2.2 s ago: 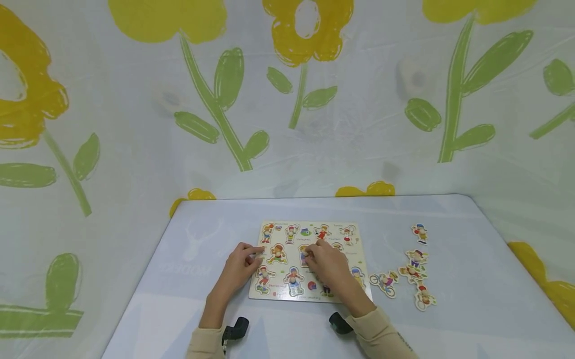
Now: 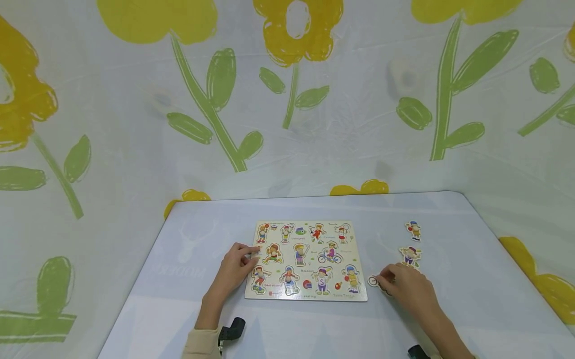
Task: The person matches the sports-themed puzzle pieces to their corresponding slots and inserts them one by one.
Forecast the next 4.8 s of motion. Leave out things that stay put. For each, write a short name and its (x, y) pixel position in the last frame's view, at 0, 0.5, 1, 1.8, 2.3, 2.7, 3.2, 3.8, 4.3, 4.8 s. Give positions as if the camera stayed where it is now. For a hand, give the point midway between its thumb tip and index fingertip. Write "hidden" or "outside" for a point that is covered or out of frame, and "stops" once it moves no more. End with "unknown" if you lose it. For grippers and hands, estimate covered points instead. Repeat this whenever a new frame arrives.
cyclist puzzle piece: (382, 282) (382, 282) (380, 280) (360, 265) (338, 257) (331, 256) stops
right hand: (378, 282) (379, 284) (376, 282) (357, 265) (336, 258) (326, 256) stops

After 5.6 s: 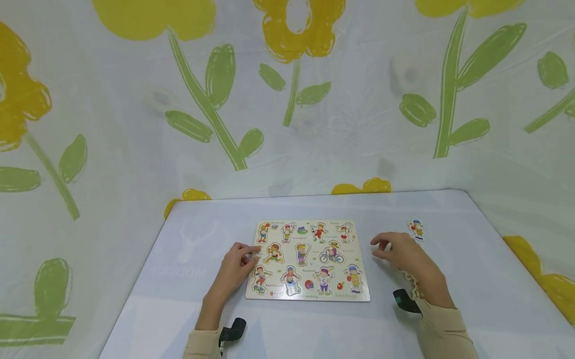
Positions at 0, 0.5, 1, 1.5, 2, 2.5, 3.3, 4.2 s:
baseball player puzzle piece: (413, 255) (413, 255) (413, 255) (413, 255) (413, 255) (412, 253) (392, 253) (359, 263)
right hand: (371, 252) (400, 250) (411, 256) (412, 257) (412, 257) (410, 254) (388, 252) (355, 261)

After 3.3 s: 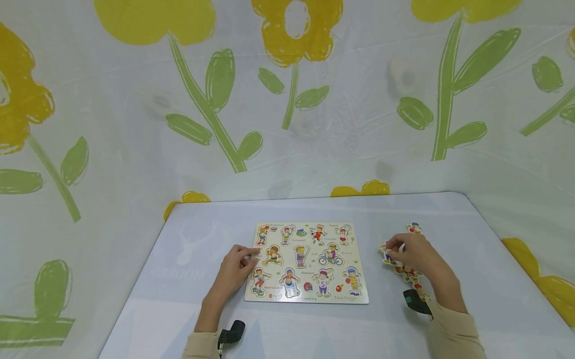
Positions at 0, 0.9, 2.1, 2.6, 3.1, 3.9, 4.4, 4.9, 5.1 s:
baseball player puzzle piece: (391, 254) (358, 265) (324, 284) stops
right hand: (386, 253) (354, 263) (320, 284) (319, 286) (318, 286) (344, 277) (384, 272) (402, 274) (404, 276)

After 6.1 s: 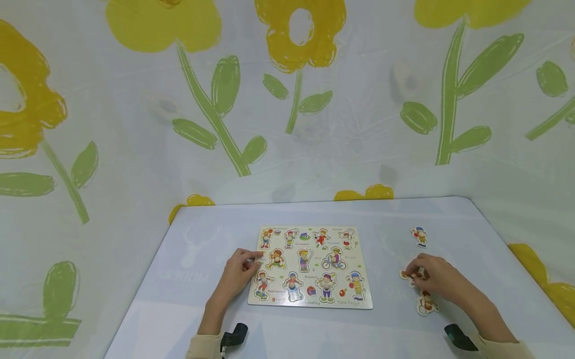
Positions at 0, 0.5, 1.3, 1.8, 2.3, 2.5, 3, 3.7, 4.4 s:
soccer player puzzle piece: (414, 275) (402, 267) (377, 256) (358, 250) (343, 246) (336, 244) (324, 240) stops
right hand: (410, 280) (399, 271) (374, 259) (355, 252) (338, 247) (332, 245) (321, 240) stops

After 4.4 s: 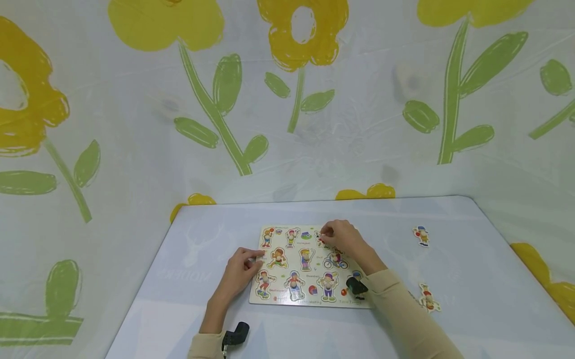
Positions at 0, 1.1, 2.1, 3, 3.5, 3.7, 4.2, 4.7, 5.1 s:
table tennis player puzzle piece: (420, 235) (420, 235) hidden (424, 236) (424, 236) (424, 236) (422, 237) (411, 242) (400, 248)
right hand: (320, 237) (349, 244) (404, 236) (423, 236) (424, 237) (424, 236) (422, 237) (410, 243) (399, 251)

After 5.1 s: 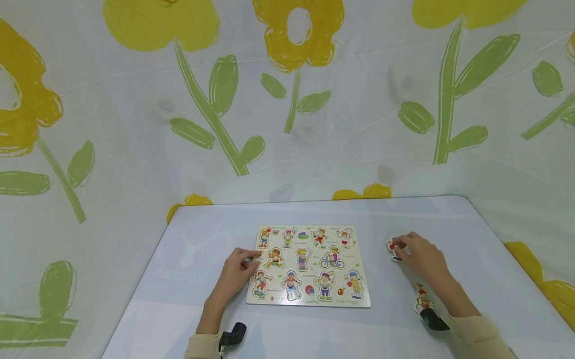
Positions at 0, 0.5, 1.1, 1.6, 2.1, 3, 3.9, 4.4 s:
table tennis player puzzle piece: (395, 248) (377, 262) (358, 283) stops
right hand: (394, 250) (375, 265) (357, 284) (352, 286) (351, 286) (367, 290) (414, 296) (422, 302)

